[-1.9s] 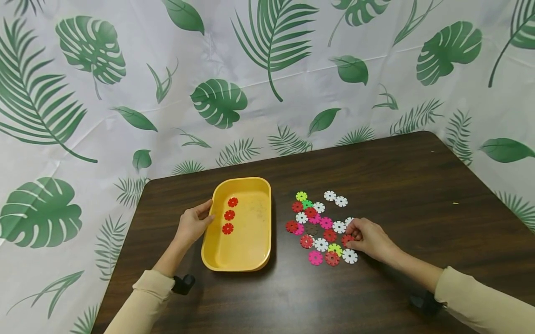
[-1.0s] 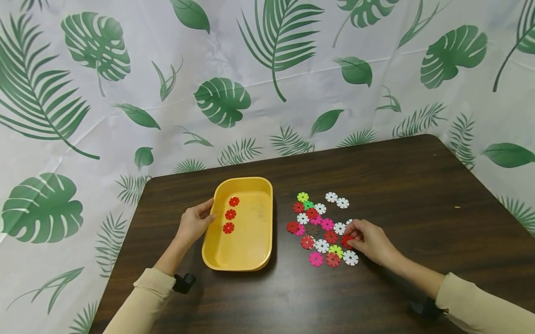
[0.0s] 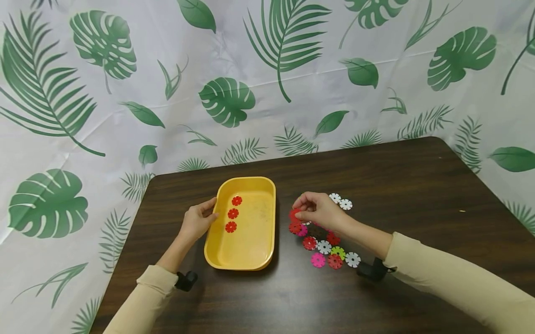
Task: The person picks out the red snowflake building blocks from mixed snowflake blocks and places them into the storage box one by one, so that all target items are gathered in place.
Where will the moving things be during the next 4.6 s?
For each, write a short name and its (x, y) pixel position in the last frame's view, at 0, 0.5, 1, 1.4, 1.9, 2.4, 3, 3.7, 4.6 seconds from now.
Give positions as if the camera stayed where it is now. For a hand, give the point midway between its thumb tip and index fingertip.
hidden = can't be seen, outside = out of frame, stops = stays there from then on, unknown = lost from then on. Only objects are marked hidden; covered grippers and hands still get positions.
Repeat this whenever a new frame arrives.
red snowflake block: (296, 216) (254, 227) (238, 235) (235, 237) (230, 241) stops
right hand: (297, 214) (256, 224) (239, 232) (235, 235) (231, 237) (230, 236) (231, 235) (232, 228) (259, 217)

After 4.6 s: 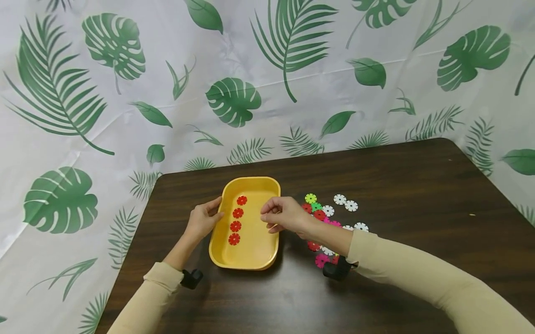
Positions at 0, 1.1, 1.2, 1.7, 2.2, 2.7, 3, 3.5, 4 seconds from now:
right hand: (264, 217) (335, 214) (337, 215) (341, 227) (341, 236) stops

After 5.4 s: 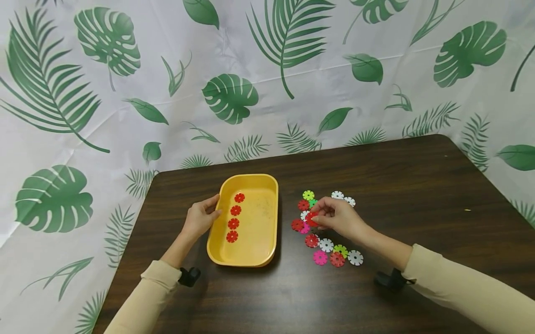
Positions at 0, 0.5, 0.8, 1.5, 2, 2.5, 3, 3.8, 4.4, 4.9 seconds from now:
red snowflake block: (313, 220) (287, 216) (273, 218) (242, 229) (231, 240) (231, 248) (230, 250) stops
right hand: (315, 218) (291, 214) (276, 215) (244, 225) (233, 236) (232, 244) (232, 246) (232, 248) (232, 239) (248, 215)

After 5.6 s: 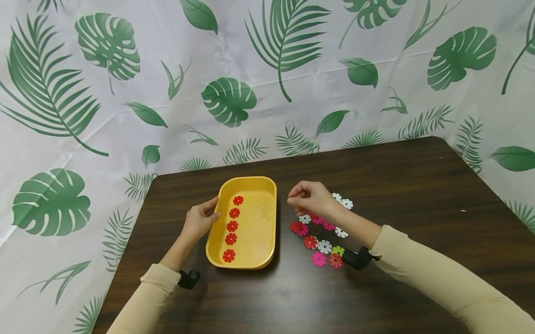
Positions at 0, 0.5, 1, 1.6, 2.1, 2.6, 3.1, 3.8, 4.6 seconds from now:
red snowflake block: (335, 261) (335, 261) (335, 261) (335, 261) (335, 260) (336, 260) (336, 258) (335, 258) (266, 197)
right hand: (291, 200) (314, 213) (331, 232) (335, 252) (336, 257) (337, 259) (337, 257) (336, 253) (270, 194)

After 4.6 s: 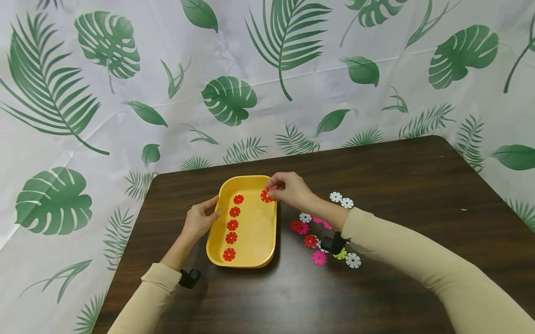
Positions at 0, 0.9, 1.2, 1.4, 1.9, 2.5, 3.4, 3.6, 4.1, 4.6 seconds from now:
red snowflake block: (267, 196) (240, 188) (246, 193) (248, 194) (250, 196) stops
right hand: (270, 192) (244, 186) (250, 191) (252, 192) (255, 192) (256, 192) (253, 188) (251, 184) (275, 172) (315, 185)

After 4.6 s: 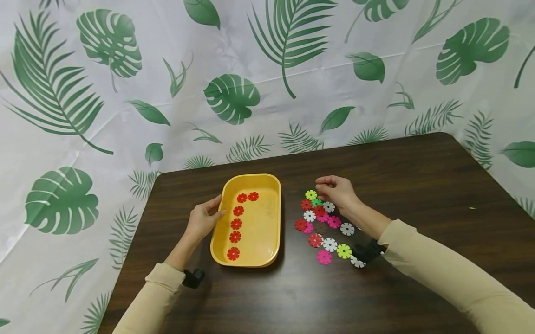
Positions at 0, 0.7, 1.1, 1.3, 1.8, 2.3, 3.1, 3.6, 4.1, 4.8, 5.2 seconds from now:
red snowflake block: (319, 212) (319, 212) (319, 212) (319, 211) (319, 211) (319, 210) (317, 204) (291, 195) (259, 195) (249, 202) (250, 206)
right hand: (319, 184) (322, 206) (321, 207) (321, 208) (321, 208) (323, 208) (321, 202) (295, 193) (262, 192) (253, 199) (253, 203)

